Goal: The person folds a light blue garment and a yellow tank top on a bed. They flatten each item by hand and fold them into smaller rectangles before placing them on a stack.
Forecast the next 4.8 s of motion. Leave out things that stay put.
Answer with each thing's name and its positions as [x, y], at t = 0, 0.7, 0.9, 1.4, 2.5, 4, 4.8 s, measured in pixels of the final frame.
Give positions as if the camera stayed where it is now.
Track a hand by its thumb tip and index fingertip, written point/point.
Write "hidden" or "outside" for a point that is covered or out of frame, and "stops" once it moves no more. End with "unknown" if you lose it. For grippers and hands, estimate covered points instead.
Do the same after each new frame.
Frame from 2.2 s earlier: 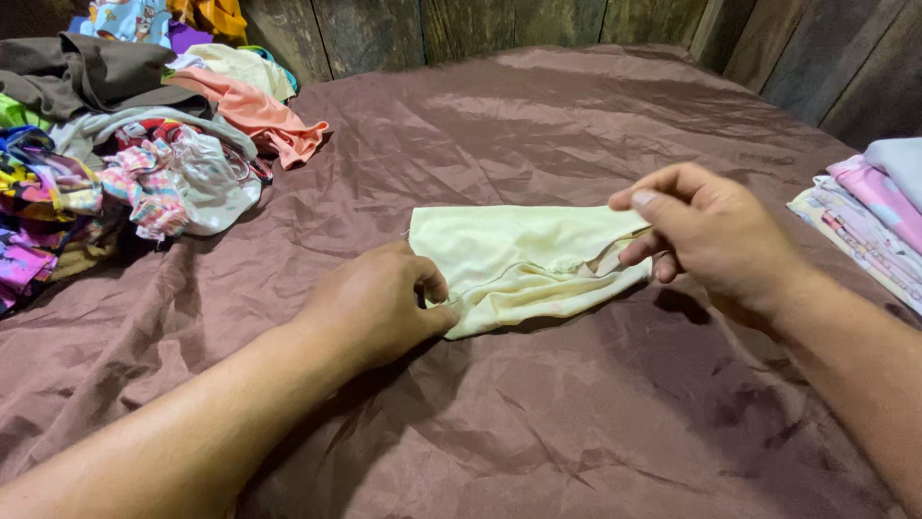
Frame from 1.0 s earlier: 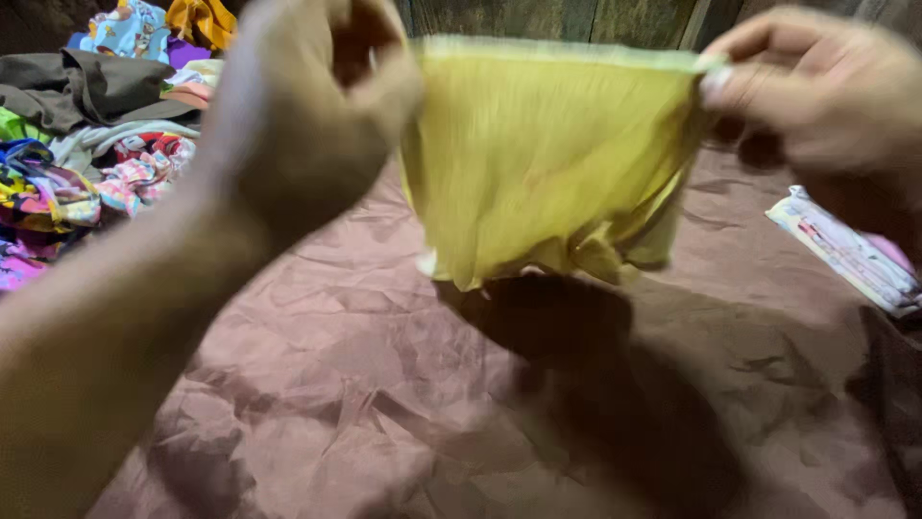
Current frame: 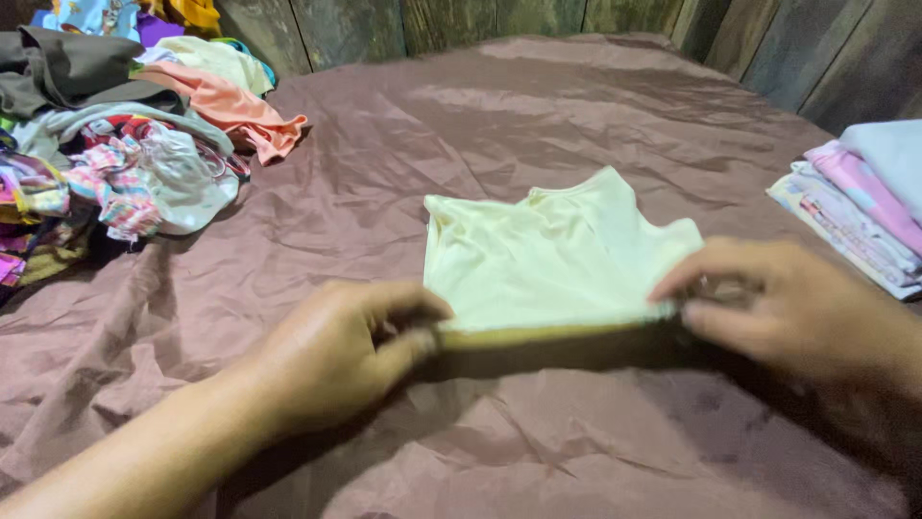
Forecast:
pale yellow tank top: [555, 267] [563, 307] [555, 291] [540, 274] [541, 296] [532, 281] [515, 253]
left hand: [430, 337]/[440, 311] [489, 184]/[481, 189] [484, 141]/[481, 134] [413, 135]/[415, 119] [426, 184]/[432, 173] [461, 190]/[444, 184] [464, 234]/[455, 226]
right hand: [683, 322]/[661, 298] [548, 204]/[532, 178] [547, 188]/[537, 191] [553, 211]/[542, 194] [533, 240]/[524, 214] [611, 189]/[633, 182] [556, 244]/[552, 199]

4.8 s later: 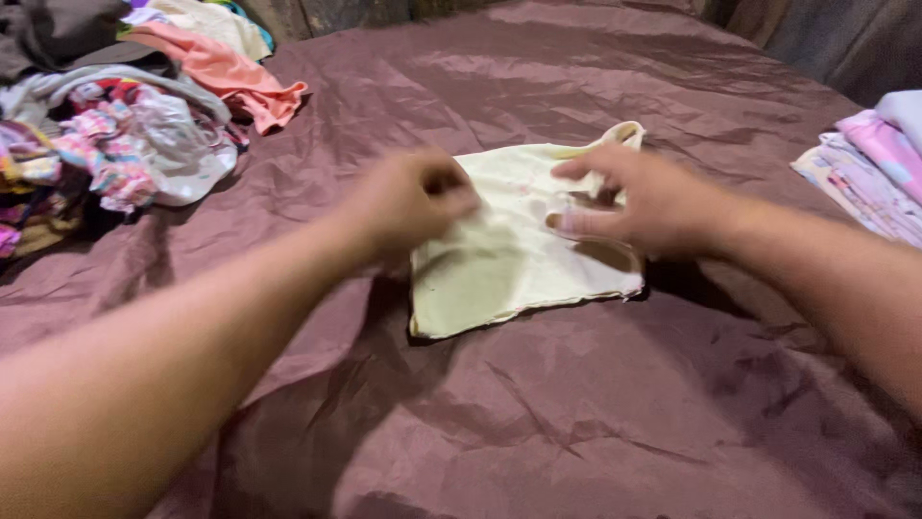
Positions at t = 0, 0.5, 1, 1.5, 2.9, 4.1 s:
pale yellow tank top: [526, 231] [542, 226] [544, 225] [576, 120] [503, 205] [509, 155]
left hand: [472, 210]/[463, 202] [476, 321]/[464, 269] [432, 301]/[436, 287] outside [389, 125]/[386, 130] [389, 176]/[385, 169]
right hand: [569, 222]/[566, 174] [720, 211]/[722, 201] [726, 218]/[716, 201] [812, 36]/[785, 45] [651, 117]/[648, 127] [689, 125]/[680, 131]

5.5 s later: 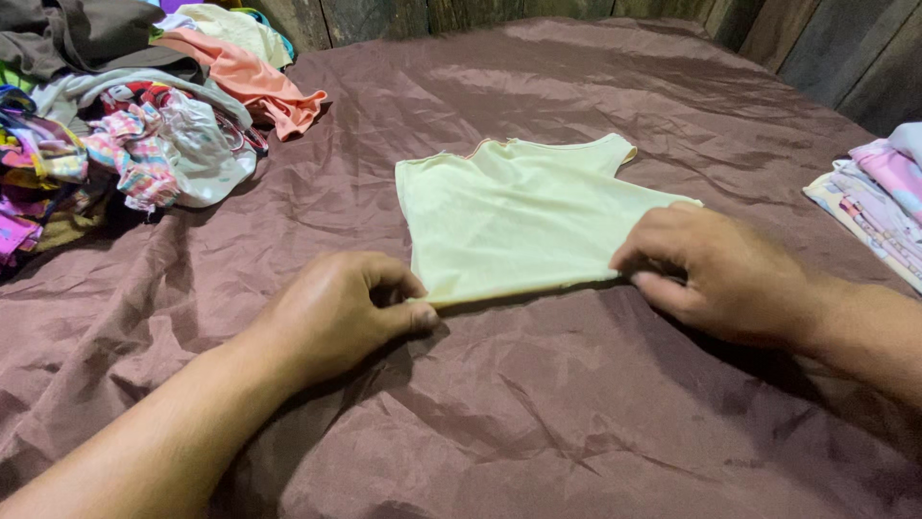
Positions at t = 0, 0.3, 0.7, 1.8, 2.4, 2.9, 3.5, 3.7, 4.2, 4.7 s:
pale yellow tank top: [526, 219] [524, 233] [520, 239] [533, 229] [523, 231] [523, 230] [521, 233] [525, 233] [520, 247] [520, 239]
left hand: [435, 317]/[421, 306] [431, 326]/[414, 312] [415, 188]/[392, 178] [400, 167]/[396, 173] [390, 165]/[389, 172] [391, 166]/[388, 170] [391, 168]/[386, 173] [385, 163]/[369, 159] [462, 215]/[434, 180] [481, 237]/[421, 180]
right hand: [629, 285]/[617, 268] [643, 309]/[628, 291] [511, 224]/[531, 192] [439, 263]/[454, 244] [427, 309]/[431, 295] [410, 312]/[433, 316] [415, 319]/[426, 325] [415, 301]/[426, 298] [520, 183]/[512, 177] [586, 155]/[595, 151]

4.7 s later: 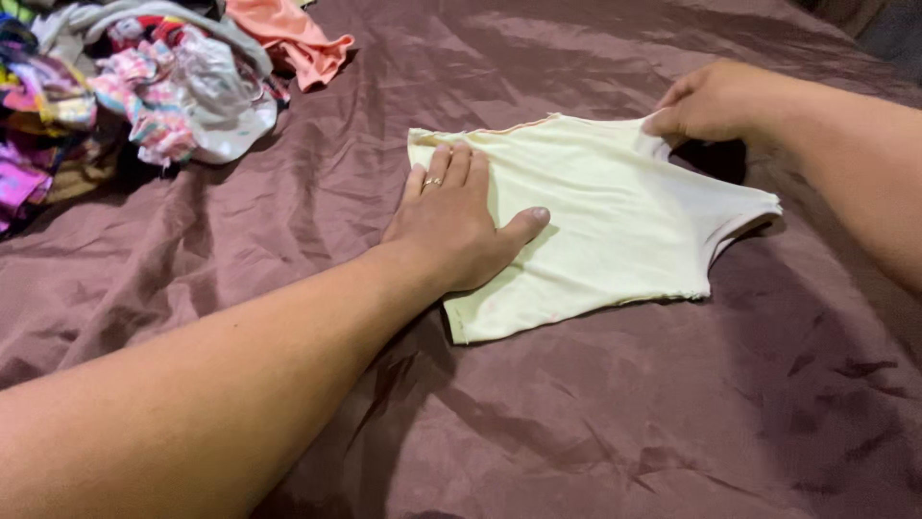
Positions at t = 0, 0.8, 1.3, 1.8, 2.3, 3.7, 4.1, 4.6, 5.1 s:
pale yellow tank top: [576, 219] [589, 217] [589, 217] [589, 217] [589, 217] [612, 220] [603, 216] stops
left hand: [542, 217]/[475, 146] [558, 184]/[511, 134] [589, 223]/[537, 156] [561, 296]/[479, 208] [619, 261]/[556, 185] [594, 203]/[555, 159] [595, 202]/[554, 155] [576, 182]/[512, 126] [579, 182]/[515, 125]
right hand: [657, 127]/[667, 122] [564, 181]/[561, 140] [591, 149]/[610, 101] [597, 215]/[608, 159] [694, 208]/[681, 164] [693, 101]/[690, 92] [709, 100]/[712, 91] [649, 110]/[678, 74] [614, 136]/[634, 106]

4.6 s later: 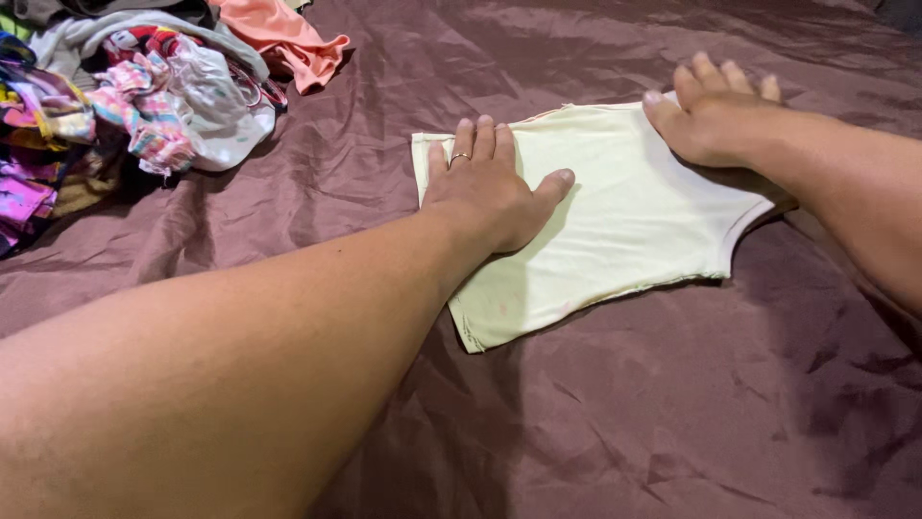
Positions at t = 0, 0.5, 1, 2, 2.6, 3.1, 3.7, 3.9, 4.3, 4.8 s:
left hand: [570, 178]/[503, 121] [573, 177]/[506, 121] [587, 105]/[554, 97] [549, 110]/[532, 116] [524, 95]/[483, 102] [480, 127]/[464, 112] [524, 144]/[508, 107] [550, 179]/[508, 118] [551, 183]/[495, 115] [553, 178]/[501, 114]
right hand: [646, 97]/[677, 58] [609, 127]/[630, 94] [577, 178]/[604, 125] [577, 186]/[582, 133] [576, 186]/[587, 137] [565, 114]/[569, 105] [571, 96]/[560, 84] [560, 138]/[553, 102] [619, 101]/[639, 61] [629, 106]/[651, 73]

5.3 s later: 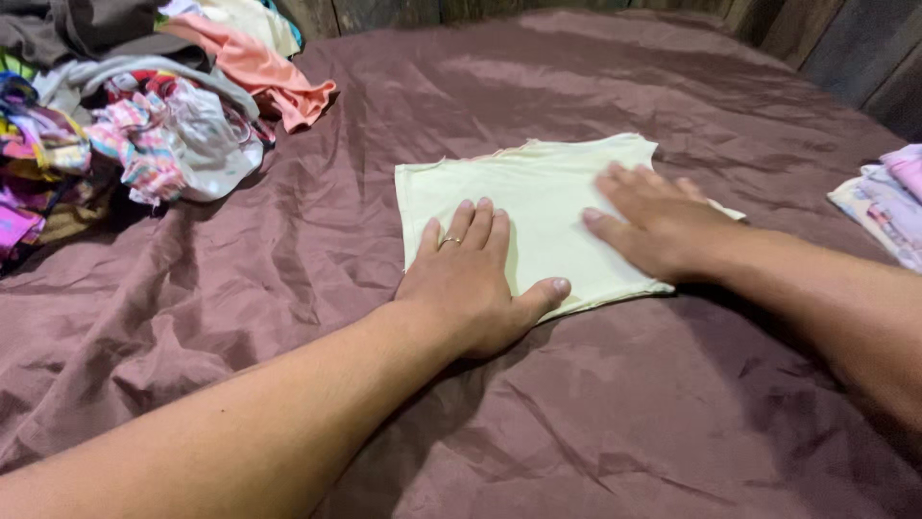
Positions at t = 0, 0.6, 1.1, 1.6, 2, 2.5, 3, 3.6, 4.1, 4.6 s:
left hand: [557, 283]/[493, 204] [569, 296]/[496, 207] [511, 311]/[427, 224] [561, 285]/[507, 212] [556, 264]/[502, 221] [500, 209]/[446, 162] [491, 208]/[447, 160] [495, 209]/[450, 159] [515, 196]/[466, 150] [516, 289]/[450, 220]
right hand: [588, 216]/[599, 175] [591, 252]/[593, 200] [641, 241]/[657, 190] [556, 253]/[557, 203] [593, 213]/[616, 171] [591, 162]/[604, 131] [522, 180]/[521, 144] [522, 224]/[526, 174] [600, 202]/[622, 159] [603, 205]/[628, 158]

